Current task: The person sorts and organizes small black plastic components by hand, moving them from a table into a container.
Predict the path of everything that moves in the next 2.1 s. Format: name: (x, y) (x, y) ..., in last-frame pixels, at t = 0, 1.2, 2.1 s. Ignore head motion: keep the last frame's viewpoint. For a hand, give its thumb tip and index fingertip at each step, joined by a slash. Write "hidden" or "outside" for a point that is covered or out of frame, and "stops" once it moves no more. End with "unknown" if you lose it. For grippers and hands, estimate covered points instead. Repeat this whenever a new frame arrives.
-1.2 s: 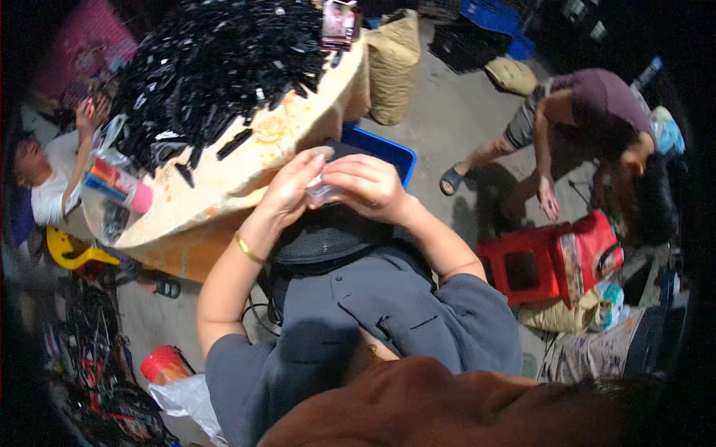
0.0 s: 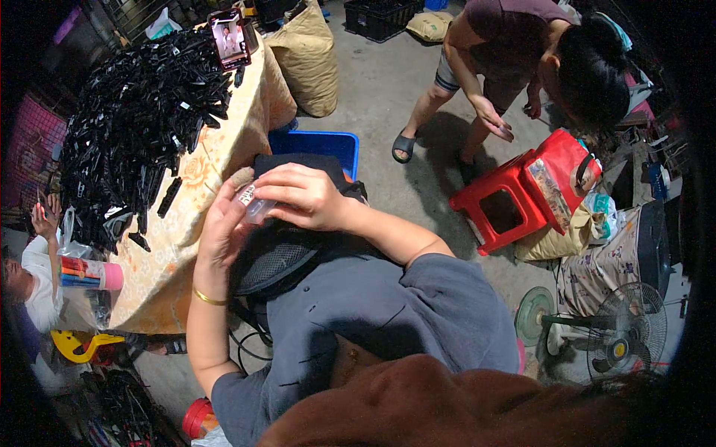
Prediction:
small clear plastic box with label: (255, 205) (233, 212) (232, 226)
left hand: (240, 199)/(249, 171) (232, 227)/(226, 179) (234, 243)/(229, 189)
right hand: (269, 215)/(259, 193) (421, 248)/(426, 249) (250, 236)/(231, 216)

